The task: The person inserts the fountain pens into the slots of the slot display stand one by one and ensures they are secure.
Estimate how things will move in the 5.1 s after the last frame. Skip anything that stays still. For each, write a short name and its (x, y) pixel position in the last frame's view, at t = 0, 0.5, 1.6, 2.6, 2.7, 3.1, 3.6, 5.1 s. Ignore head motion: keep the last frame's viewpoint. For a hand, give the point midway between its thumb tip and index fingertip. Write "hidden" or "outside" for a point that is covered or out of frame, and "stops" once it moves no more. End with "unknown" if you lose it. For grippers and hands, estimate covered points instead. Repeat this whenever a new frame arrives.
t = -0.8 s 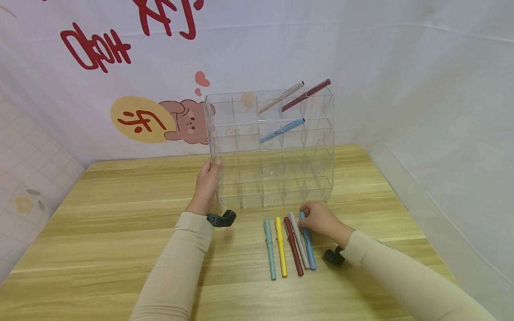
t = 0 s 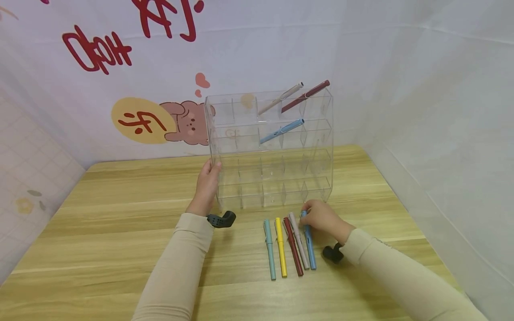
light blue fountain pen: (309, 241) (313, 230) (325, 168) (337, 120) (336, 120) (323, 121) (312, 125) (306, 129)
right hand: (303, 221) (310, 206) (343, 147) (365, 106) (364, 106) (348, 110) (333, 115) (323, 117)

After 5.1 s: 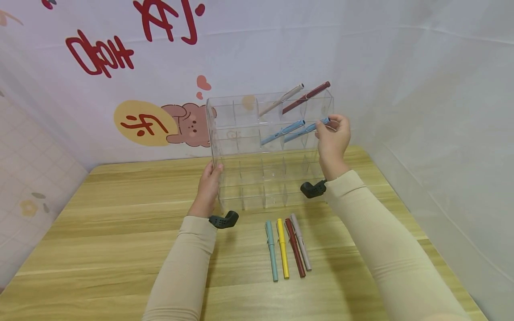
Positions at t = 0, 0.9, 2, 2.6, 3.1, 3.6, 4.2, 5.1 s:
right hand: (324, 118) (336, 139) (304, 197) (297, 213) (295, 218) (294, 220) (293, 221) (297, 209)

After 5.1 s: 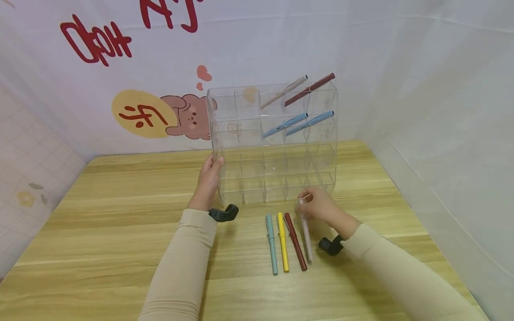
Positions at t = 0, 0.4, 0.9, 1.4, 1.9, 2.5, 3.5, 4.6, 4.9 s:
light gray fountain pen: (305, 231) (309, 217) (312, 193) (311, 172) (307, 155) (301, 148) (289, 155) stops
right hand: (299, 205) (307, 190) (321, 170) (330, 153) (333, 142) (324, 138) (305, 146) (301, 149) (304, 150)

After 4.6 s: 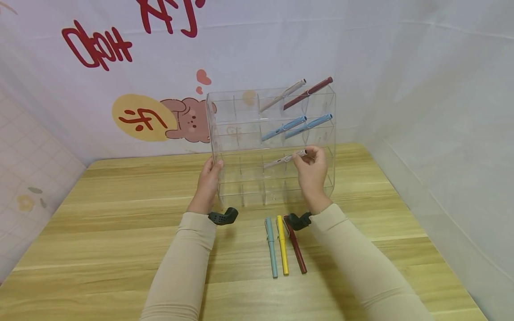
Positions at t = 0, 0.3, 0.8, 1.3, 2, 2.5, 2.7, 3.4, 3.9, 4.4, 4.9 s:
dark red fountain pen: (296, 244) (296, 244) (296, 244) (296, 244) (296, 244) (295, 245) (296, 245) (296, 245) (298, 235) (302, 217) (305, 208)
right hand: (300, 152) (303, 153) (305, 176) (293, 201) (286, 217) (285, 223) (285, 224) (286, 226) (291, 212) (300, 192) (308, 183)

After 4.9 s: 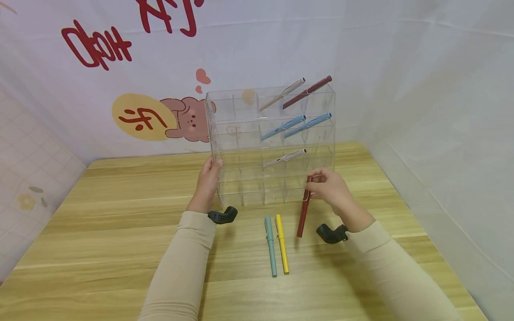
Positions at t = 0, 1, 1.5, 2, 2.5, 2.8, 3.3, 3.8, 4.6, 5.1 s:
dark red fountain pen: (304, 207) (325, 158) (331, 144) (321, 149) (314, 152) (311, 154) stops
right hand: (307, 182) (346, 140) (355, 133) (344, 139) (335, 143) (330, 144) (326, 146) (325, 147) (329, 148) (319, 176)

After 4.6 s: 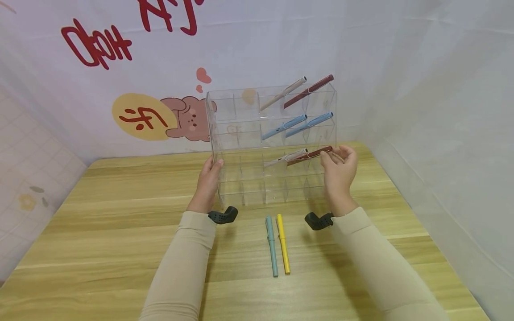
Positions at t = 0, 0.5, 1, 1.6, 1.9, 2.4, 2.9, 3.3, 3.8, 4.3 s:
right hand: (331, 148) (321, 176) (300, 196) (283, 209) (279, 215) (277, 221) (276, 225) (277, 227) (278, 225) (283, 215)

